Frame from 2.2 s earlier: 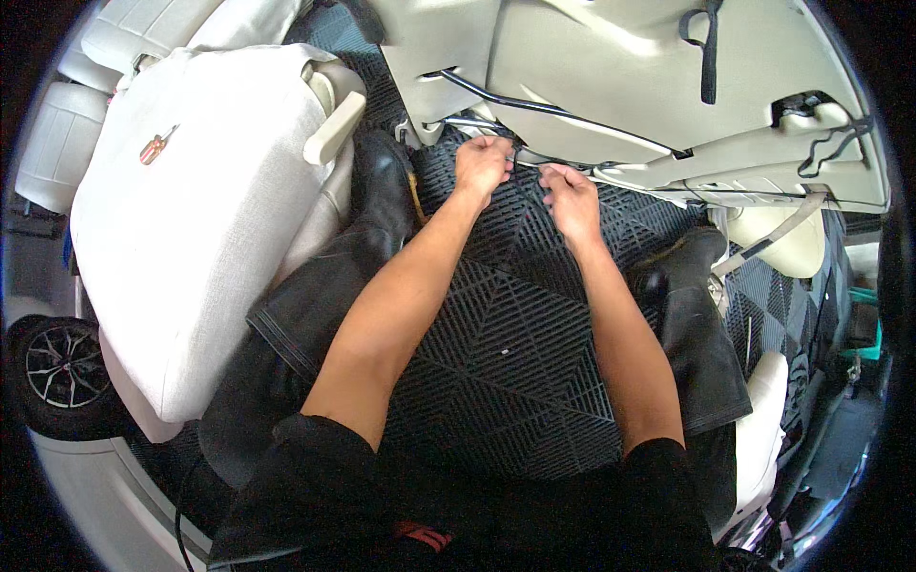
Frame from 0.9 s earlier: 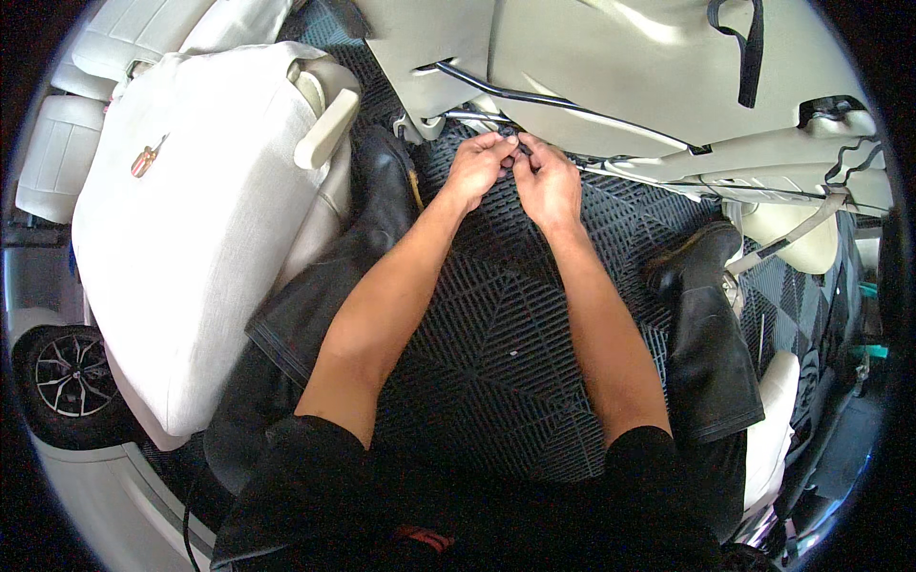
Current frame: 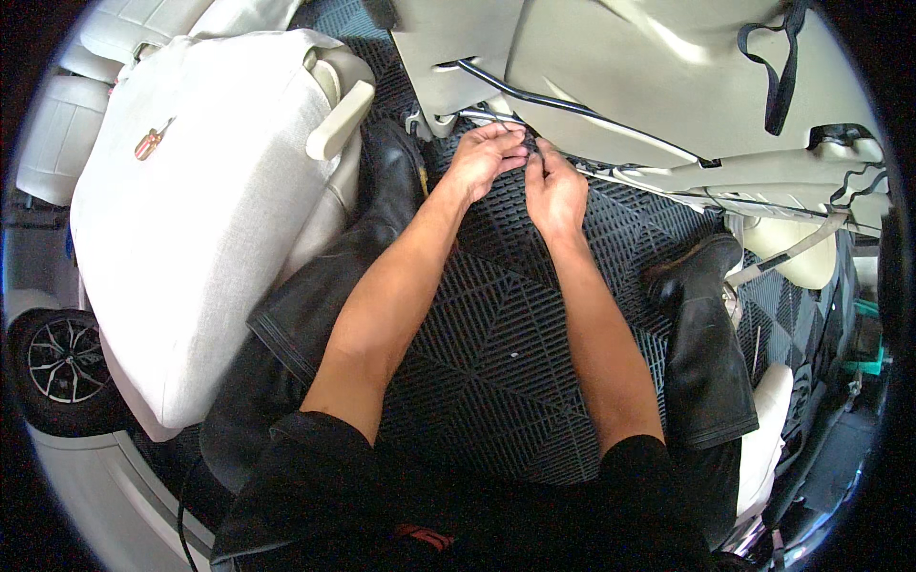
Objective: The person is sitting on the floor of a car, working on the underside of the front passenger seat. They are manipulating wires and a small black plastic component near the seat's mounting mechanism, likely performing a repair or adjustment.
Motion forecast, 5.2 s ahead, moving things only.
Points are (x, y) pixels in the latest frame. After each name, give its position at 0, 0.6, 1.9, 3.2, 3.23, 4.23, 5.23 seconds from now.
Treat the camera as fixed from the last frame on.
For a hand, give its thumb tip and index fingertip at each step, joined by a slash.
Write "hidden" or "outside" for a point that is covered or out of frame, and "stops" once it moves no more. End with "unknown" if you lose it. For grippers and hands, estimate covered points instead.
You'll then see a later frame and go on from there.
right hand: (537, 155)/(540, 142) (537, 150)/(541, 144) (543, 139)/(538, 152) (593, 156)/(582, 166) (587, 158)/(576, 169) (540, 149)/(534, 149) (544, 154)/(537, 155)

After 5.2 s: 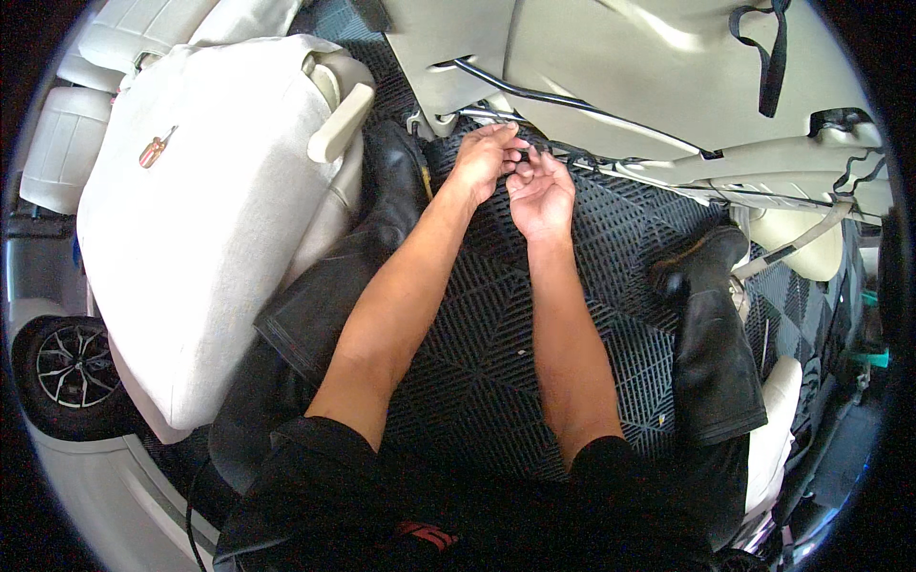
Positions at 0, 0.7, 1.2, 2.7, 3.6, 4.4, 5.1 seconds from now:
right hand: (549, 150)/(542, 151) (580, 159)/(564, 161) (446, 326)/(440, 299) (540, 145)/(550, 139) (542, 145)/(550, 146) (543, 135)/(538, 144) (550, 142)/(545, 146)

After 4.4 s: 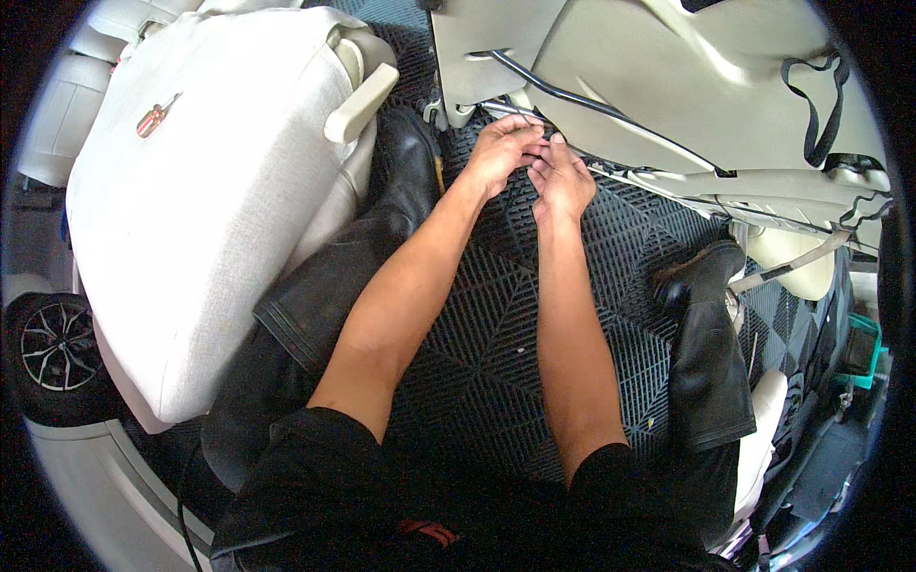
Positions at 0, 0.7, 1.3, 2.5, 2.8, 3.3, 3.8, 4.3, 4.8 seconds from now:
left hand: (539, 128)/(542, 127) (539, 127)/(543, 125) (537, 129)/(542, 125) (548, 178)/(546, 178) (506, 164)/(511, 168) (534, 123)/(520, 134) (532, 133)/(525, 141) (541, 132)/(534, 142) (527, 139)/(526, 148)
right hand: (558, 137)/(551, 146) (564, 145)/(558, 148) (565, 147)/(570, 154) (568, 237)/(564, 236) (557, 160)/(558, 143) (546, 163)/(552, 135) (551, 167)/(557, 137) (543, 165)/(548, 141) (549, 150)/(547, 131)

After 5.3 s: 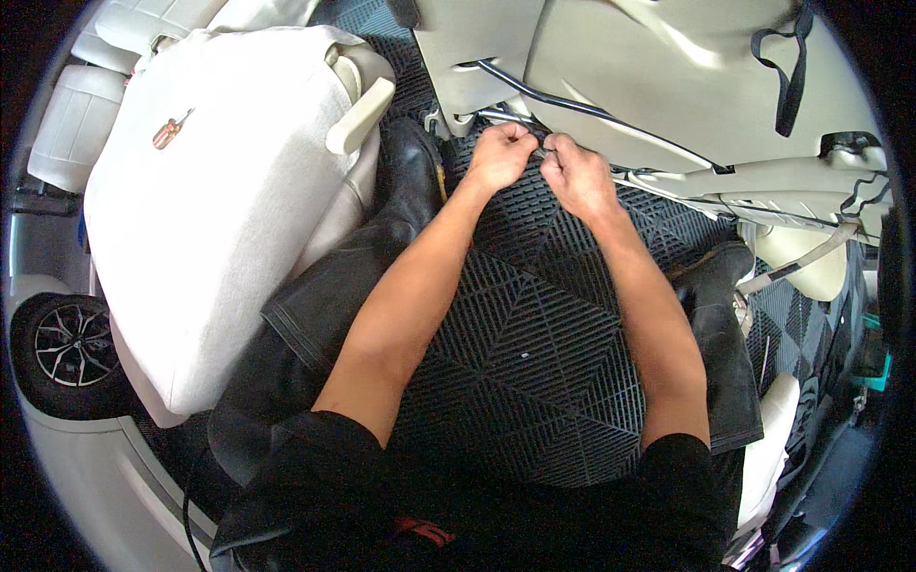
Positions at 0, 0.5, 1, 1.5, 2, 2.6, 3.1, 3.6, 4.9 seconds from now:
black elastic seat-cover strap: (541, 147) (536, 142) (551, 174) (551, 168) (526, 159) (542, 139) (525, 136) (528, 138) (536, 133)
left hand: (529, 140)/(528, 148) (524, 139)/(528, 149) (525, 136)/(525, 145) (520, 139)/(518, 141) (467, 274)/(465, 263) (532, 123)/(528, 124) (520, 131)/(516, 121) (522, 135)/(526, 136) (527, 135)/(515, 132)
right hand: (547, 153)/(549, 141) (560, 163)/(561, 151) (545, 326)/(561, 312) (567, 262)/(566, 228) (542, 159)/(557, 136) (551, 152)/(554, 140) (534, 137)/(534, 132) (533, 142)/(532, 135) (537, 151)/(543, 133)

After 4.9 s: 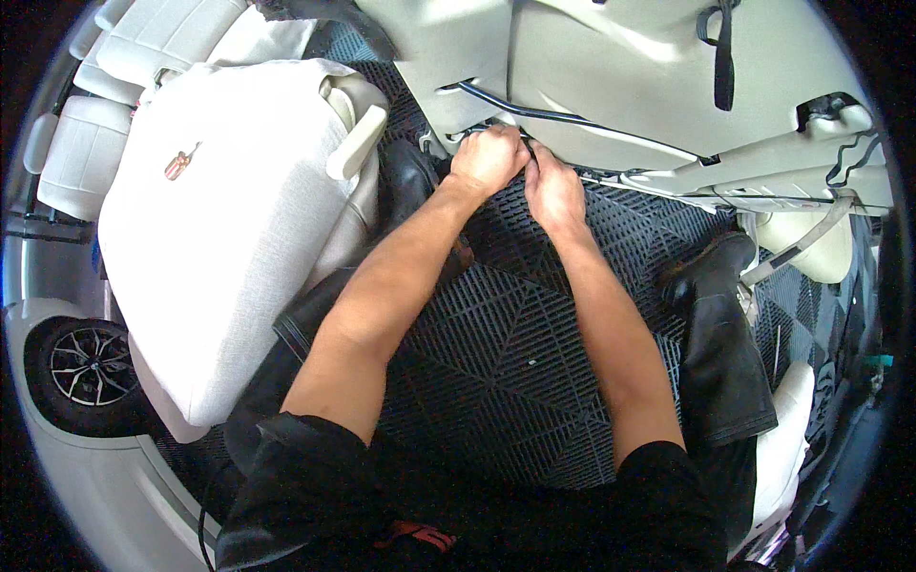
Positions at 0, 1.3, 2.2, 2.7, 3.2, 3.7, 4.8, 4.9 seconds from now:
black elastic seat-cover strap: (527, 144) (524, 155) (528, 154) (527, 154) (529, 150) (517, 152) (503, 155) (505, 157)
left hand: (518, 147)/(507, 145) (514, 147)/(510, 134) (516, 144)/(499, 147) (512, 141)/(509, 155) (526, 142)/(509, 142) (502, 130)/(508, 138) (465, 210)/(441, 204) (471, 214)/(446, 204)

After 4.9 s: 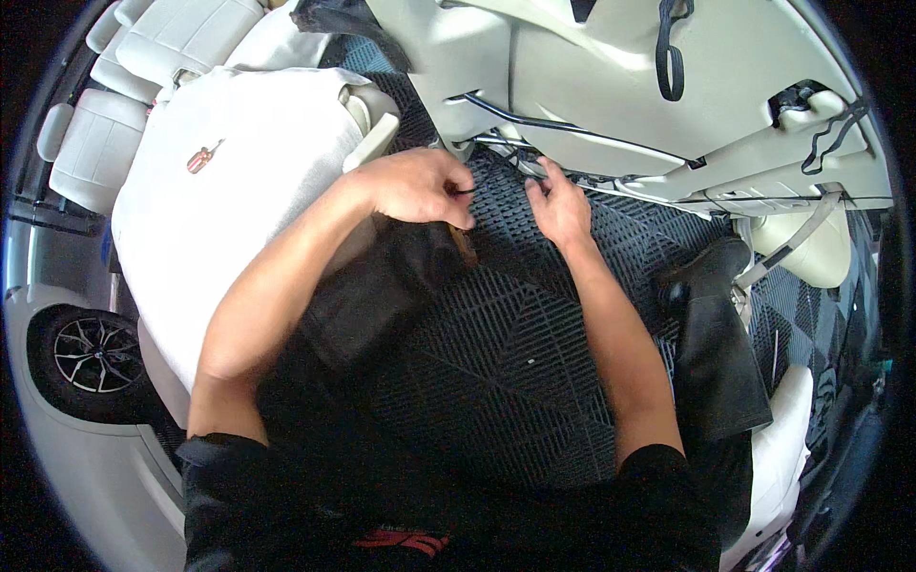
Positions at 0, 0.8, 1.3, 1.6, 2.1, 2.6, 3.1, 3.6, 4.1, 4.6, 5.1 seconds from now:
black elastic seat-cover strap: (507, 164) (518, 164) (531, 170) (529, 166) (533, 161) (523, 165) (521, 196) (524, 168) (528, 179) (531, 163) (530, 165)
left hand: (473, 214)/(450, 206) (350, 173)/(342, 122) (521, 176)/(525, 167) (511, 163)/(512, 151) (520, 147)/(524, 153) (494, 157)/(497, 155) (545, 360)/(542, 351) (419, 140)/(413, 153) (526, 153)/(525, 158) (520, 161)/(524, 156) (518, 160)/(520, 158)
right hand: (533, 185)/(543, 161) (533, 166)/(533, 160) (535, 174)/(540, 167) (537, 173)/(544, 167) (541, 166)/(539, 164) (539, 170)/(540, 164) (527, 175)/(525, 173) (528, 177)/(528, 185) (527, 189)/(527, 196) (539, 168)/(544, 154) (539, 170)/(537, 162)

